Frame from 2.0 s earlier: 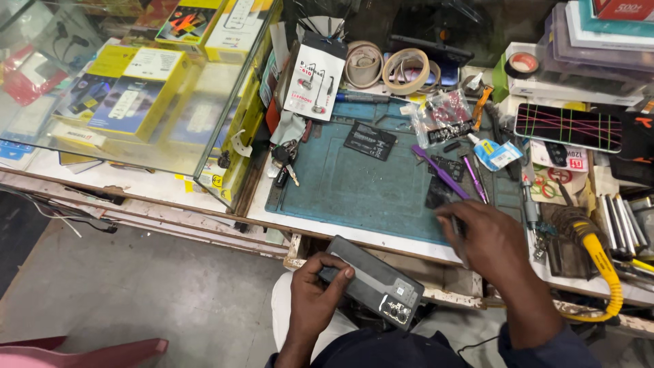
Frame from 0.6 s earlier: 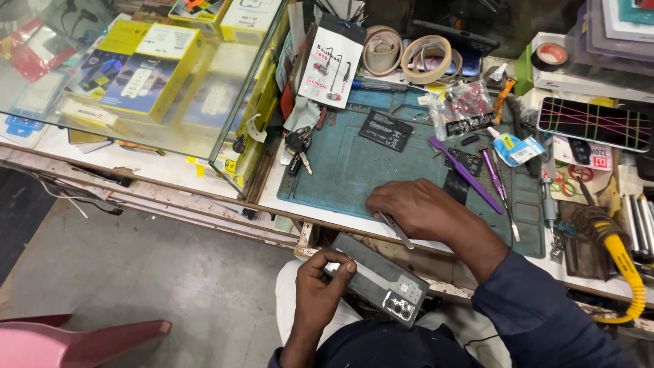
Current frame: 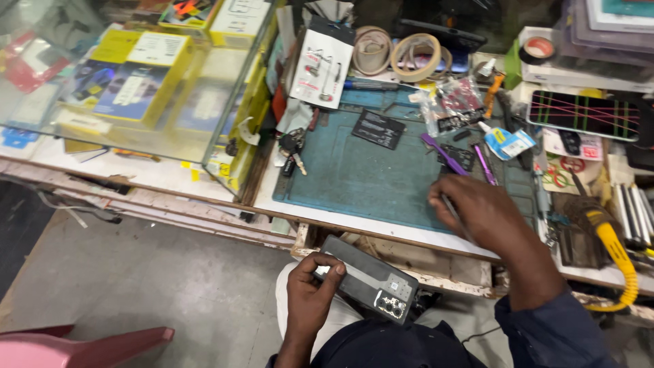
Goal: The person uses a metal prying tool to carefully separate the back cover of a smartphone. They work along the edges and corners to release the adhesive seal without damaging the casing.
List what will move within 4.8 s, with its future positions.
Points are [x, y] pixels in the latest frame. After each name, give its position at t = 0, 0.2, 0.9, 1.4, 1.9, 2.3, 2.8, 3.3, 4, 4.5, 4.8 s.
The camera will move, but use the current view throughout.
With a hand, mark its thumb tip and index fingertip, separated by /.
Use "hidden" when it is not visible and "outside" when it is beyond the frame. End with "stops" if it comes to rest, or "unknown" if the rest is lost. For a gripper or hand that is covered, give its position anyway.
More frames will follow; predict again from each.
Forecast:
metal tweezers: [456, 216] [504, 224] [500, 228] [476, 223] [410, 210] [409, 209] [410, 210] [475, 213] [530, 227] [554, 226] [554, 234]
right hand: [433, 205]/[436, 197] [480, 206]/[482, 197] [479, 216]/[486, 206] [447, 212]/[457, 194] [384, 216]/[387, 210] [386, 218]/[388, 212] [387, 217]/[389, 212] [440, 213]/[442, 209] [500, 219]/[505, 215] [524, 213]/[522, 210] [529, 222]/[522, 213]

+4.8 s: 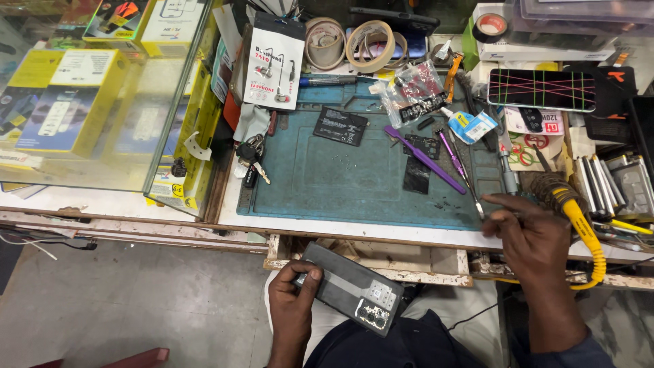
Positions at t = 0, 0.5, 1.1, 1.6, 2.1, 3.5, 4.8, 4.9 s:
metal tweezers: [523, 217] [485, 250] [497, 244] [512, 214] [510, 217] [506, 240] [510, 213] [509, 212]
right hand: [498, 207]/[491, 198] [464, 239]/[470, 221] [481, 231]/[480, 222] [484, 212]/[478, 203] [479, 218]/[474, 214] [476, 236]/[471, 226] [478, 209]/[482, 201] [479, 209]/[483, 202]

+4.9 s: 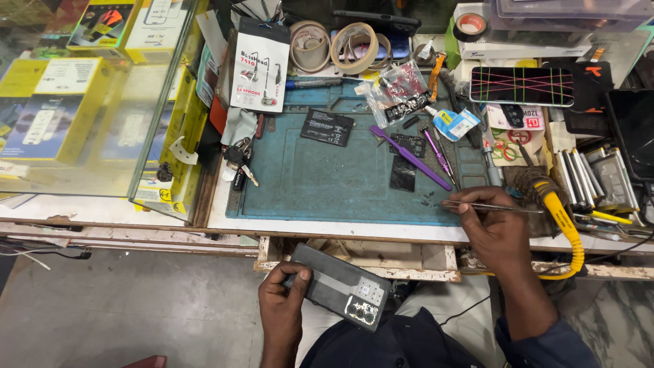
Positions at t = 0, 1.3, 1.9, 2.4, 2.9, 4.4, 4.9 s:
dark grey smartphone: [337, 286] [343, 286] [341, 286] [342, 285] [350, 272] [355, 226] [354, 226]
metal tweezers: [492, 208] [444, 241] [434, 227] [462, 205] [508, 212] [401, 206] [384, 203]
left hand: [306, 271]/[308, 272] [314, 271]/[314, 271] [312, 271]/[312, 271] [313, 270]/[313, 270] [325, 259]/[323, 251] [351, 246]/[324, 203] [348, 246]/[310, 196]
right hand: [463, 205]/[466, 198] [433, 229]/[424, 222] [427, 212]/[419, 212] [445, 195]/[438, 192] [484, 199]/[470, 184] [379, 214]/[377, 204] [362, 210]/[362, 203]

